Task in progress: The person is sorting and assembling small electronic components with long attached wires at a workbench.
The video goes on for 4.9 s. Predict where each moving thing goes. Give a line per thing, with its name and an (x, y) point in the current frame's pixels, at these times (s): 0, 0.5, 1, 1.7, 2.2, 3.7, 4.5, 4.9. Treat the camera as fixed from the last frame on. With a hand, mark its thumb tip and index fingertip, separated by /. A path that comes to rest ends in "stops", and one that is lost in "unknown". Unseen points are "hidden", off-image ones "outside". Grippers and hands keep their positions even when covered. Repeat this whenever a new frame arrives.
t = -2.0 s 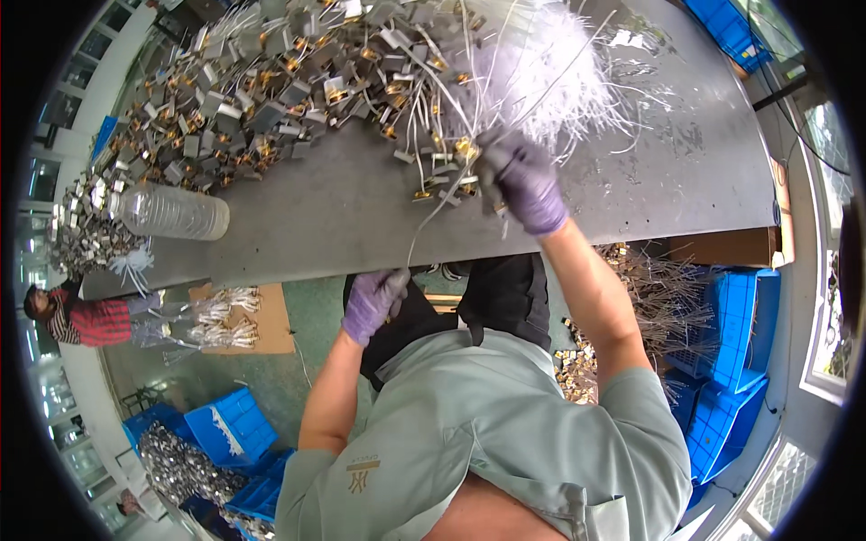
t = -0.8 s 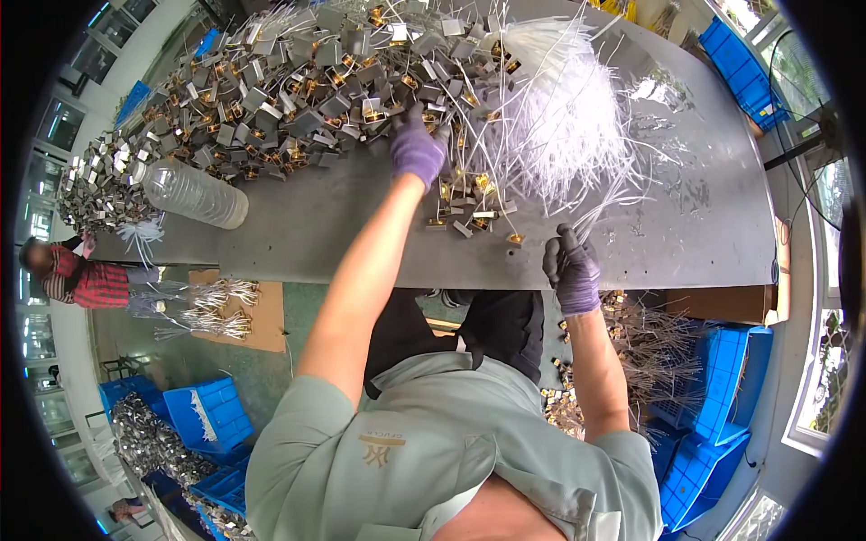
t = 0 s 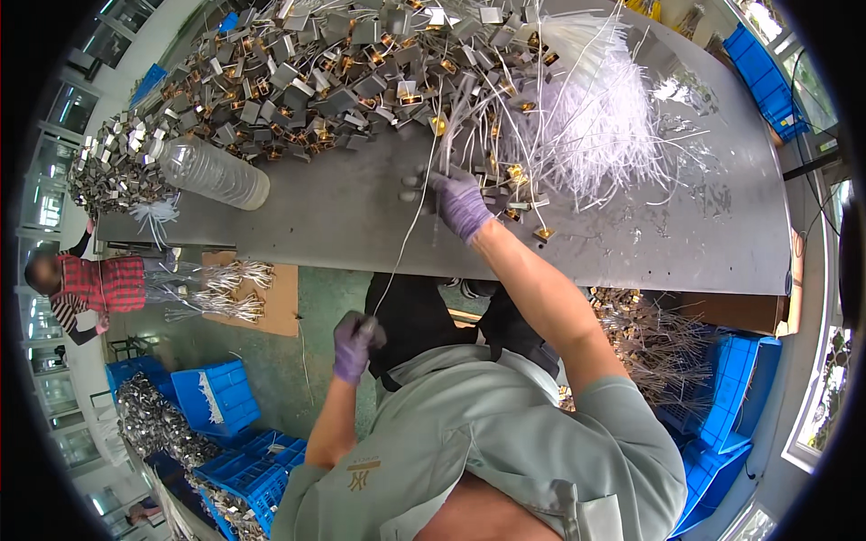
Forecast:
metal and brass component with long white wire: (369, 326) (337, 360) (356, 327) (475, 170) hidden hidden hidden hidden
metal and brass component with long white wire: (438, 126) (438, 126) (438, 126) (438, 126) (431, 130) (342, 366) stops
small bunch of thin translucent sleeves: (451, 135) (498, 112) (499, 123) (533, 113) (554, 162) (495, 112) (481, 120) (480, 115)
left hand: (373, 323)/(369, 329) (337, 343)/(332, 354) (352, 309)/(358, 318) (472, 155)/(465, 154) (436, 131)/(436, 128) (337, 357)/(349, 375) stops
right hand: (429, 171)/(421, 170) (496, 115)/(488, 112) (485, 140)/(471, 146) (549, 140)/(530, 148) (539, 187)/(526, 194) (486, 121)/(481, 121) (479, 132)/(465, 129) (484, 132)/(472, 128)

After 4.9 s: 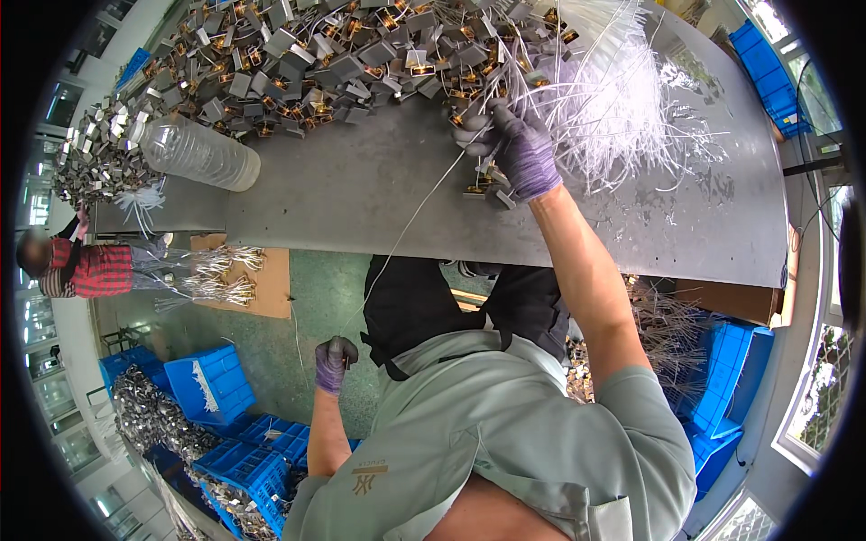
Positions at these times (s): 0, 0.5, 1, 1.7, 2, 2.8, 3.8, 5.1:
metal and brass component with long white wire: (346, 356) (345, 358) (353, 355) (404, 304) (390, 275) (467, 194) hidden hidden
metal and brass component with long white wire: hidden hidden hidden hidden hidden hidden (371, 287) (359, 348)
small bunch of thin translucent sleeves: (498, 89) (507, 93) (523, 68) (476, 140) (469, 133) (546, 136) (528, 66) (520, 83)
left hand: (335, 339)/(351, 359) (334, 340)/(348, 360) (329, 336)/(356, 363) (396, 265)/(415, 302) (375, 242)/(421, 240) (472, 162)/(476, 153) (378, 265)/(375, 278) (357, 324)/(355, 341)
right hand: (502, 107)/(487, 102) (490, 113)/(480, 109) (512, 101)/(506, 109) (456, 172)/(456, 177) (454, 168)/(462, 186) (564, 155)/(549, 165) (552, 77)/(542, 79) (563, 85)/(543, 82)

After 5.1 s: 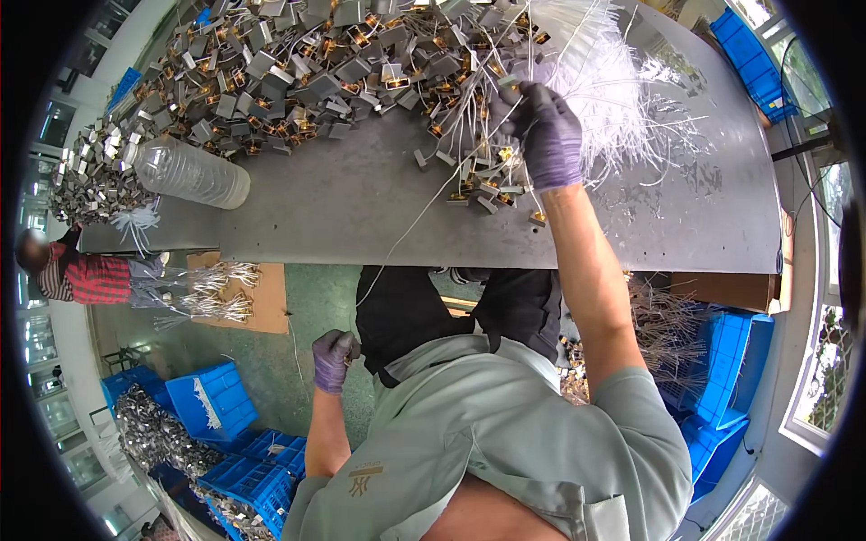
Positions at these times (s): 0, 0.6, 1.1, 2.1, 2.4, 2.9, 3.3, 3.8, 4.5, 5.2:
metal and brass component with long white wire: (349, 356) (366, 351) (392, 272) hidden hidden hidden hidden hidden hidden hidden
metal and brass component with long white wire: hidden hidden hidden (396, 131) (353, 265) (349, 351) (354, 369) (357, 364) (351, 368) (351, 356)
small bunch of thin translucent sleeves: (492, 89) (476, 135) (408, 232) (497, 285) (481, 273) (440, 262) (450, 156) (462, 146) (481, 106) (487, 72)
left hand: (349, 334)/(348, 351) (367, 329)/(368, 344) (372, 226)/(401, 233) (385, 125)/(396, 121) (349, 249)/(359, 254) (335, 337)/(353, 355) (335, 365)/(349, 380) (342, 359)/(349, 376) (331, 362)/(343, 376) (342, 349)/(347, 366)
right hand: (534, 87)/(516, 86) (475, 143)/(464, 144) (410, 209)/(407, 219) (476, 235)/(469, 218) (472, 223)/(467, 210) (451, 223)/(445, 208) (454, 198)/(449, 187) (454, 156)/(448, 167) (482, 115)/(476, 116) (494, 90)/(478, 89)

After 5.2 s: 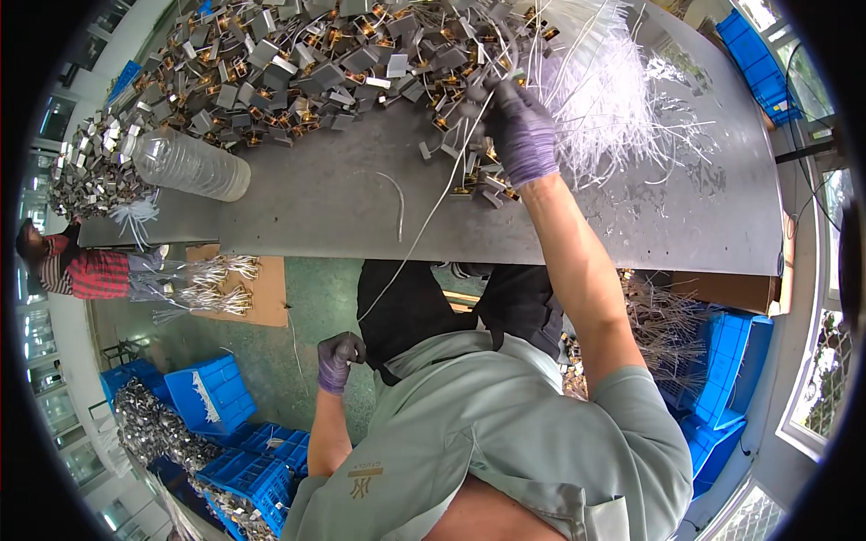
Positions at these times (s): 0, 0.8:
metal and brass component with long white wire: (353, 352) (356, 333)
left hand: (343, 344)/(348, 361) (351, 313)/(358, 341)
right hand: (502, 84)/(486, 82) (409, 207)/(403, 197)

